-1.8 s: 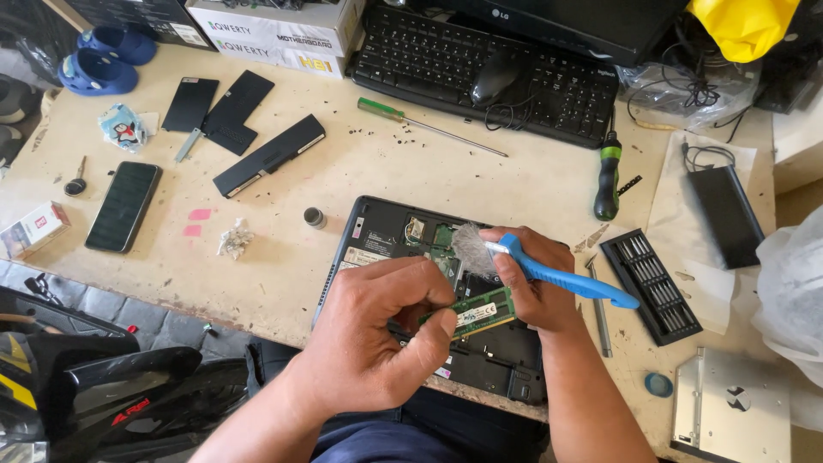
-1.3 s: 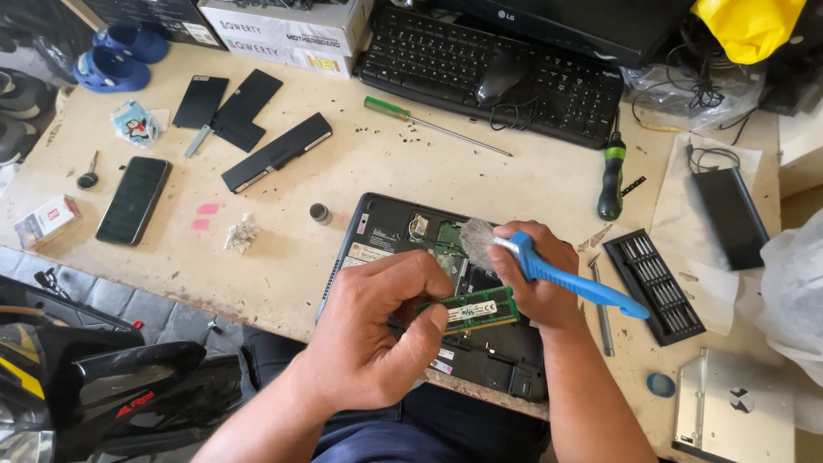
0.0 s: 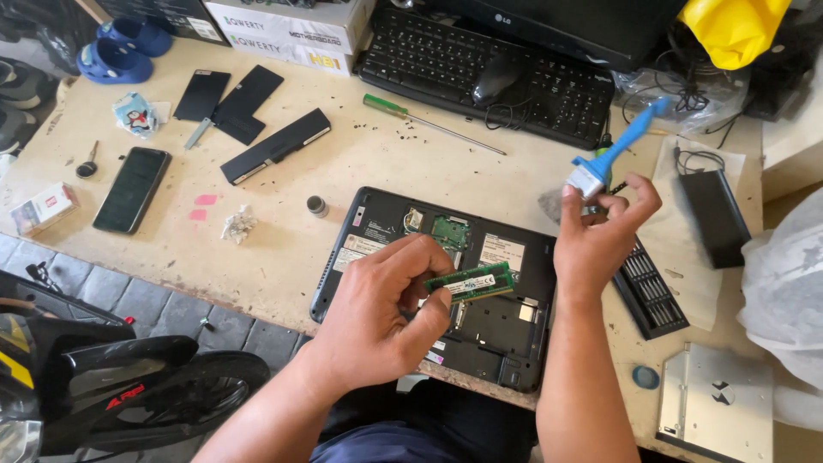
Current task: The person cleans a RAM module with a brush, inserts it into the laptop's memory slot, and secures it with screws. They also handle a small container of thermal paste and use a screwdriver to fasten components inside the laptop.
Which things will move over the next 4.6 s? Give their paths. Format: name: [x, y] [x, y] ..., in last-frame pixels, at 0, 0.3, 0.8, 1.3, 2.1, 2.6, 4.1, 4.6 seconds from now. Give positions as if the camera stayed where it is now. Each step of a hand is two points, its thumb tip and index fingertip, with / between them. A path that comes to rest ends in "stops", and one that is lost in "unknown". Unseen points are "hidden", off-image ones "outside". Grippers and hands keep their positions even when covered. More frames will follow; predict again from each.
green RAM module: [472, 283] [458, 245] [413, 229] [418, 239] [520, 243] [522, 315] [455, 250] [468, 242]
blue-handled brush: [606, 161] [626, 165] [696, 185] [679, 196] stops
black laptop: [437, 288] [437, 288] [437, 288] [437, 288] [439, 284] [436, 280] [450, 265] [450, 265]
left hand: [441, 297]/[439, 289] [432, 264]/[436, 257] [395, 240]/[399, 241] [405, 249]/[404, 247] [382, 271]/[376, 249] [402, 190]/[408, 193] [443, 245]/[447, 240] [430, 257]/[444, 249]
right hand: [569, 188]/[623, 182] [599, 190]/[626, 190] [708, 214]/[713, 198] [553, 222]/[550, 200] [519, 247]/[525, 245] [519, 316]/[523, 317] [460, 247]/[461, 243] [483, 238]/[483, 236]

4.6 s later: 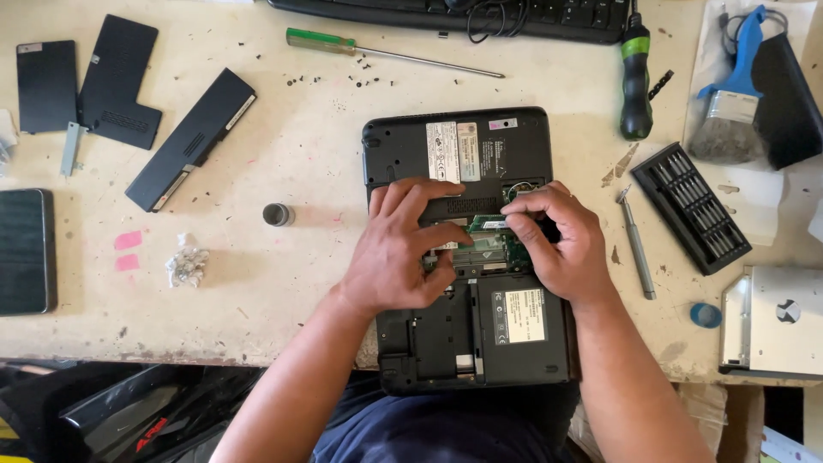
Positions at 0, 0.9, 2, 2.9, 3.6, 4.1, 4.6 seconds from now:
green RAM module: [490, 225] [473, 240] stops
left hand: [447, 257]/[463, 244] [449, 235]/[440, 243] [444, 234]/[431, 245] [447, 231]/[449, 230] [451, 232]/[461, 230] stops
right hand: [508, 216]/[507, 213] [487, 233]/[487, 230] stops

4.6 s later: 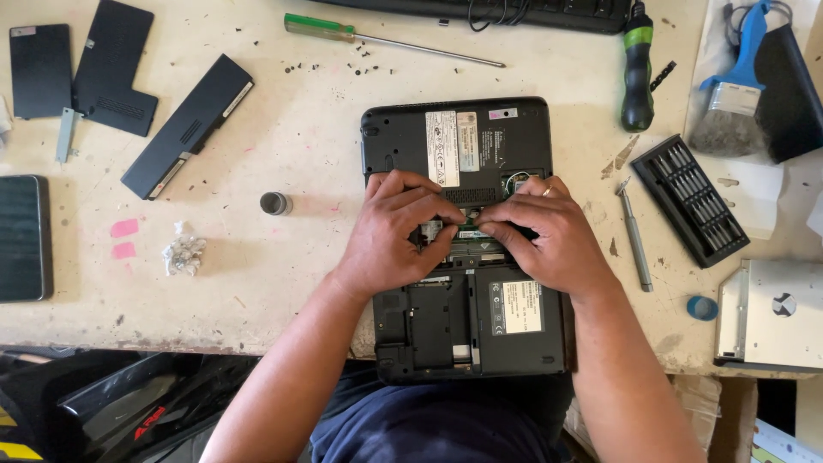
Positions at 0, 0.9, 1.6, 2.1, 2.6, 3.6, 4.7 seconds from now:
green RAM module: [469, 233] [469, 232] [469, 233] [468, 228] [467, 230] [469, 233] [450, 250]
black laptop: [465, 240] [465, 240] [465, 240] [465, 240] [465, 240] [465, 240] [454, 263]
left hand: [453, 225]/[458, 223] [448, 226]/[457, 223] [448, 226]/[455, 225] [454, 225]/[453, 227] [452, 226]/[452, 227] [451, 232]/[448, 234] [418, 198]/[419, 157]
right hand: [484, 224]/[478, 220] [483, 223]/[478, 219] [480, 227]/[479, 223] [481, 227]/[480, 225] [481, 228]/[484, 228] [479, 229]/[483, 233] [450, 405]/[441, 387]

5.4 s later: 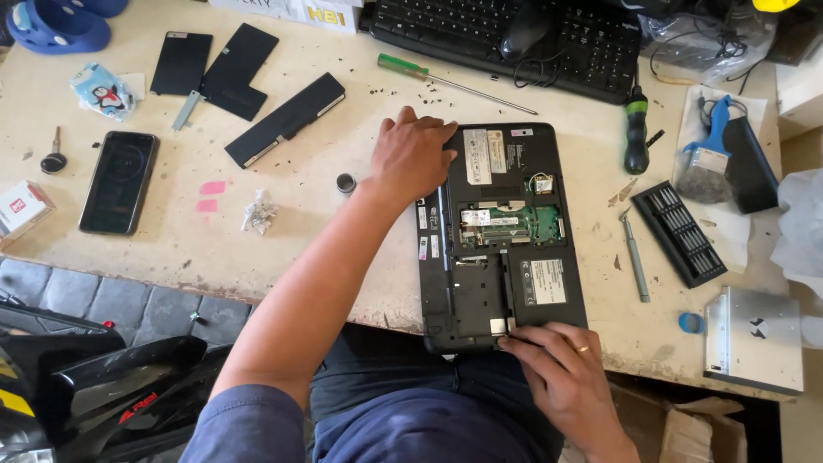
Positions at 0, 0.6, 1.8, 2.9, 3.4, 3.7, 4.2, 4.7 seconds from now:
black laptop: [499, 237] [501, 236] [496, 192] [482, 186] stops
left hand: [452, 154]/[453, 124] [433, 188]/[417, 147] [470, 229]/[454, 157] [461, 153]/[435, 169] [463, 153]/[461, 162] [420, 141]/[410, 174] [453, 163]/[434, 176] [445, 153]/[428, 172]
right hand: [521, 353]/[502, 341] [559, 328]/[591, 284] [542, 268]/[564, 231] [629, 226]/[648, 214] [671, 231]/[682, 228] unknown

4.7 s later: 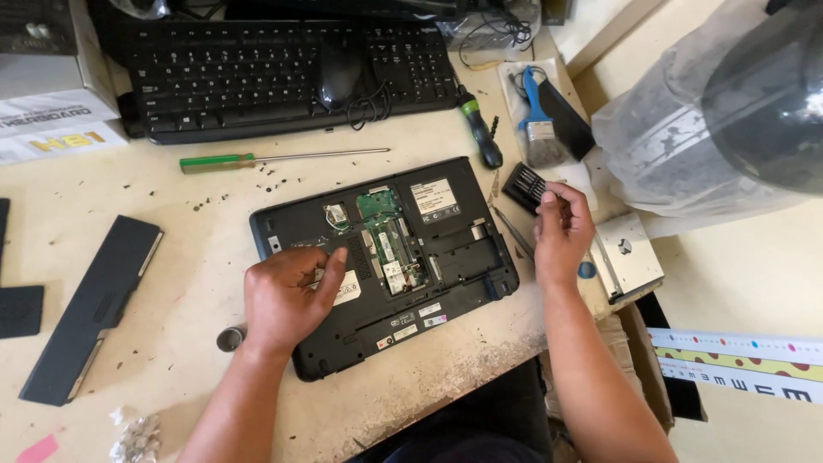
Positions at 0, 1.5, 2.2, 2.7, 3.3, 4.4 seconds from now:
right hand: [547, 198]/[545, 189] [501, 223]/[499, 218] [510, 215]/[506, 212] [514, 211]/[511, 210] [514, 214]/[511, 209] [531, 259]/[531, 255]

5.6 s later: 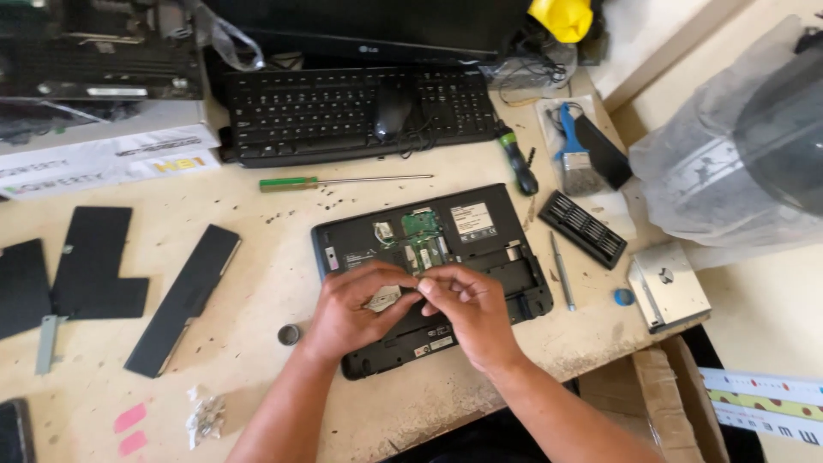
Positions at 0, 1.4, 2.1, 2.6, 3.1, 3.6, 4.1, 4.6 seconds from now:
silver precision screwdriver: [562, 270] [562, 270] [562, 270] [562, 270] [557, 266] [552, 247] [442, 276] [431, 280]
left hand: [419, 293]/[422, 280] [418, 288]/[417, 281] [418, 281]/[412, 272] [416, 281]/[412, 272] [408, 279]/[409, 271] [405, 279]/[407, 266] [403, 274]/[389, 253] [404, 276]/[397, 252]
right hand: [423, 288]/[420, 282] [457, 293]/[448, 288] [627, 247]/[625, 237] [615, 259]/[627, 241] [557, 290]/[564, 269] [551, 275]/[555, 246] [456, 294]/[447, 266] [445, 300]/[434, 270]

